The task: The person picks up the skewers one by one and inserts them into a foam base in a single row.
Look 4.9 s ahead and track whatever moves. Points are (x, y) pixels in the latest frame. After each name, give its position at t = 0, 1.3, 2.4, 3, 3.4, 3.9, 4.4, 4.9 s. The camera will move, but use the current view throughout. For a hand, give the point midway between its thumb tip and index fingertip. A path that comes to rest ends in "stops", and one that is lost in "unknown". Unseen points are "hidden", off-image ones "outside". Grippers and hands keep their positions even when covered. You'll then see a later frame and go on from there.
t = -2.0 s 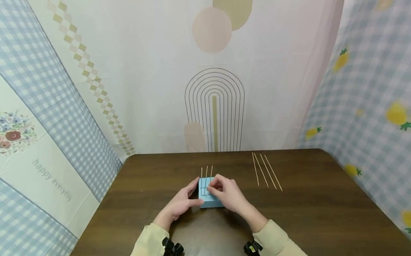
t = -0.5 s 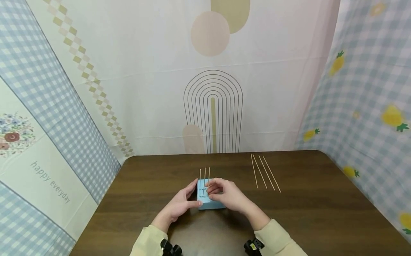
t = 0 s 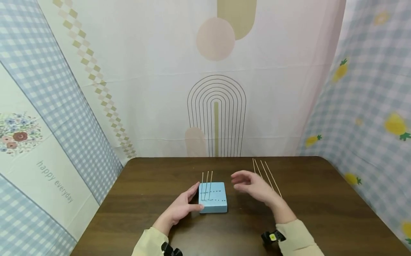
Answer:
thin wooden skewer: (274, 178) (273, 180) (249, 172) (223, 169) (221, 174) (216, 179) (214, 182) (214, 184)
right hand: (234, 181) (275, 179) (251, 168) (219, 176) (219, 177) (215, 182) (215, 186) (214, 189)

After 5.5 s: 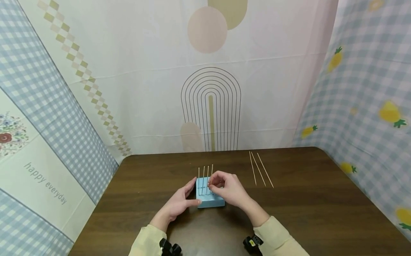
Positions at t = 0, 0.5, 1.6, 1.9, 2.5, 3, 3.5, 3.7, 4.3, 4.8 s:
right hand: (211, 186) (211, 186) (211, 187) (211, 187) (212, 187) (214, 188) (217, 187) (218, 186) (248, 169) (269, 172)

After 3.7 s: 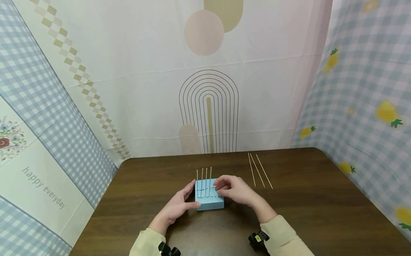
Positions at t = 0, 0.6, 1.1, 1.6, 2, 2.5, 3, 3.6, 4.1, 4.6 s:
thin wooden skewer: (264, 171) (264, 171) (264, 171) (265, 172) (263, 172) (265, 171) (268, 165) (259, 163) (238, 161) (219, 165)
right hand: (217, 188) (247, 171) (268, 173) (269, 175) (269, 175) (272, 173) (269, 165) (260, 163) (244, 162) (228, 172)

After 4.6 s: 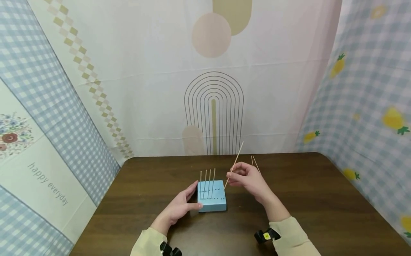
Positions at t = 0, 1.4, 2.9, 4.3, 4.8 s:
thin wooden skewer: (234, 165) (222, 177) (217, 181) stops
right hand: (231, 174) (219, 185) (216, 189) stops

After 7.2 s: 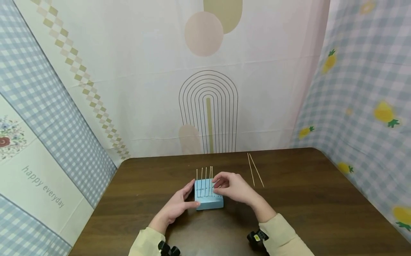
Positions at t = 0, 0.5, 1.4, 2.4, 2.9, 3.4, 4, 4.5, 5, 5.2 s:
thin wooden skewer: (256, 170) (256, 170) (256, 171) (246, 166) (224, 164) (222, 167) (217, 174) (217, 177) (215, 181) (216, 181)
right hand: (215, 186) (243, 168) (258, 170) (247, 165) (222, 170) (218, 176) (216, 182) (216, 186) stops

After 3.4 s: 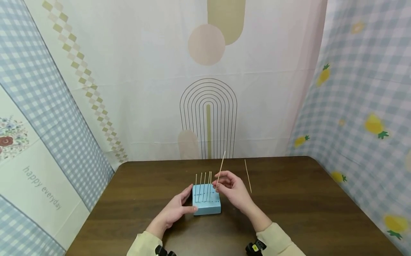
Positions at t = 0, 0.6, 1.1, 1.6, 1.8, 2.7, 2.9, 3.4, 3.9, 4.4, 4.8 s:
thin wooden skewer: (220, 171) (215, 178) (216, 181) (214, 185) stops
right hand: (216, 181) (214, 186) (214, 190) (214, 193) (214, 193) (213, 194) (214, 194) (213, 195) (215, 195) stops

